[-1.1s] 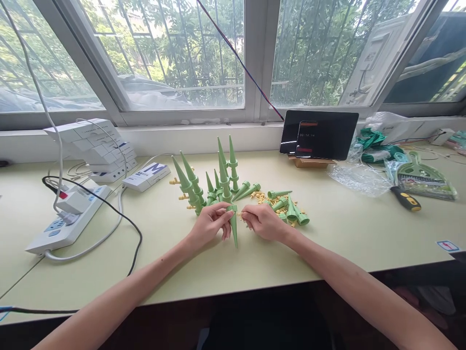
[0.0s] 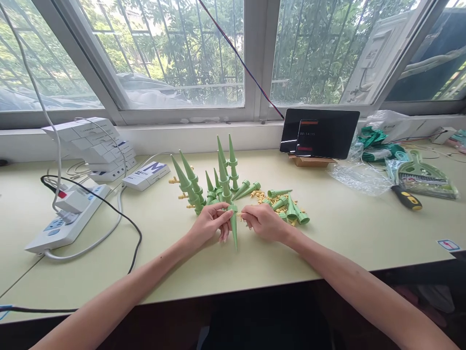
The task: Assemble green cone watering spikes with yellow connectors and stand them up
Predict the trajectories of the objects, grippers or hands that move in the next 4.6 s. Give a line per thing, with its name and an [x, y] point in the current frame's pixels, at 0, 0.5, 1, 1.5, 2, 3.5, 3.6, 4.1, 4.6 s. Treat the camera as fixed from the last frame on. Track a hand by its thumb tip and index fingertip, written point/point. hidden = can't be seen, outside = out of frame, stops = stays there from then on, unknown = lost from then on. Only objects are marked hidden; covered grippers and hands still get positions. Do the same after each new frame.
right hand: [243, 214]/[250, 225] [243, 214]/[251, 225] [244, 214]/[251, 222] [243, 215]/[250, 224] [244, 215]/[249, 224] [245, 210]/[248, 220] [246, 207]/[248, 216] [263, 190]/[258, 188] [260, 191]/[255, 196]

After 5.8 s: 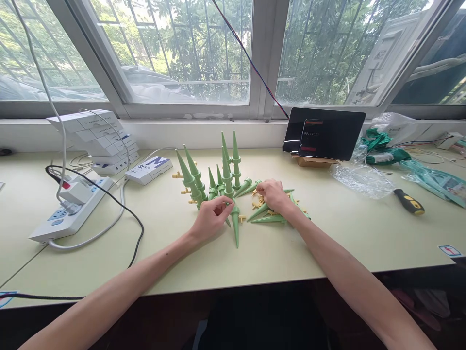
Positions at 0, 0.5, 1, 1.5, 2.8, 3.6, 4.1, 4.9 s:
green cone watering spike: [236, 226] [236, 226] [236, 226] [236, 226] [236, 226] [234, 224] [233, 217] [234, 216]
yellow valve connector: [242, 219] [242, 219] [242, 219] [242, 219] [242, 219] [240, 217] [238, 208] [239, 207]
small yellow valve screw: hidden hidden [251, 188] [244, 193] [245, 195] [247, 194] [247, 197] [247, 204]
right hand: [263, 192]/[257, 195] [262, 187]/[256, 191] [255, 188]/[248, 192] [248, 192]/[243, 198] [246, 194]/[248, 200] [251, 197]/[245, 198] [251, 200]/[247, 201] [249, 208]/[247, 209]

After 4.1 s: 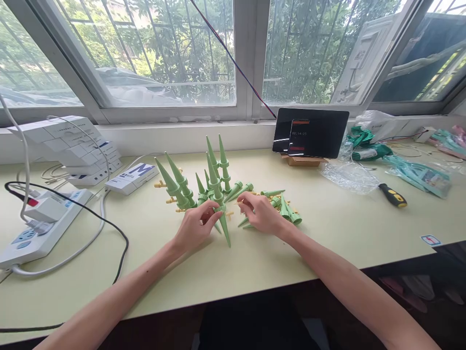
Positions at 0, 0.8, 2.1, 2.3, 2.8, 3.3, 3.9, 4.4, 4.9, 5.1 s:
small yellow valve screw: [238, 202] [238, 210] [234, 214] stops
right hand: [241, 205]/[238, 207] [240, 213]/[238, 215] [236, 215]/[237, 218] [235, 214]/[237, 219] [234, 215]/[235, 219] [234, 217]/[235, 219] [233, 217]/[234, 219] [234, 216]/[234, 218] [233, 214]/[233, 220] [232, 219]/[230, 213]

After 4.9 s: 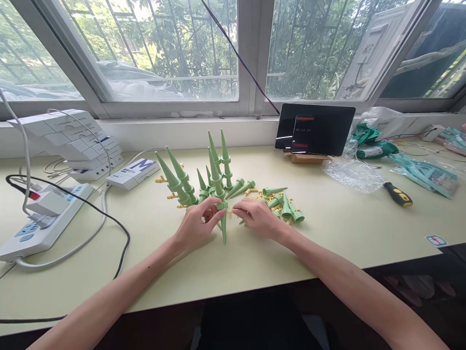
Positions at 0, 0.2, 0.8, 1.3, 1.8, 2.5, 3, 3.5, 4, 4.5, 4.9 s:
right hand: [234, 211]/[234, 217] [233, 216]/[231, 210] [234, 214]/[236, 217] [234, 209]/[243, 222] [233, 212]/[234, 214] [233, 210]/[236, 219] stops

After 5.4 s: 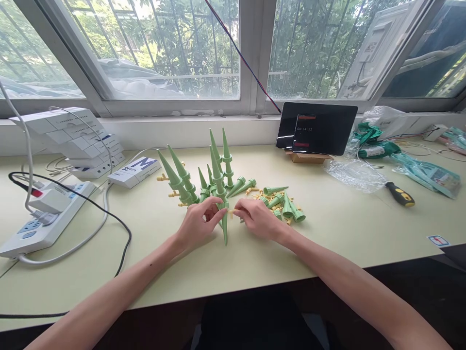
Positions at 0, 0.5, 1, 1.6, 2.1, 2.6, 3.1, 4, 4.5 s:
left hand: [226, 210]/[224, 208] [225, 211]/[223, 208] [225, 210]/[223, 208] [225, 210]/[223, 208] [225, 211]/[224, 208] [225, 211]/[223, 207] [229, 216]/[225, 206] [232, 219]/[226, 206] [232, 219]/[227, 206]

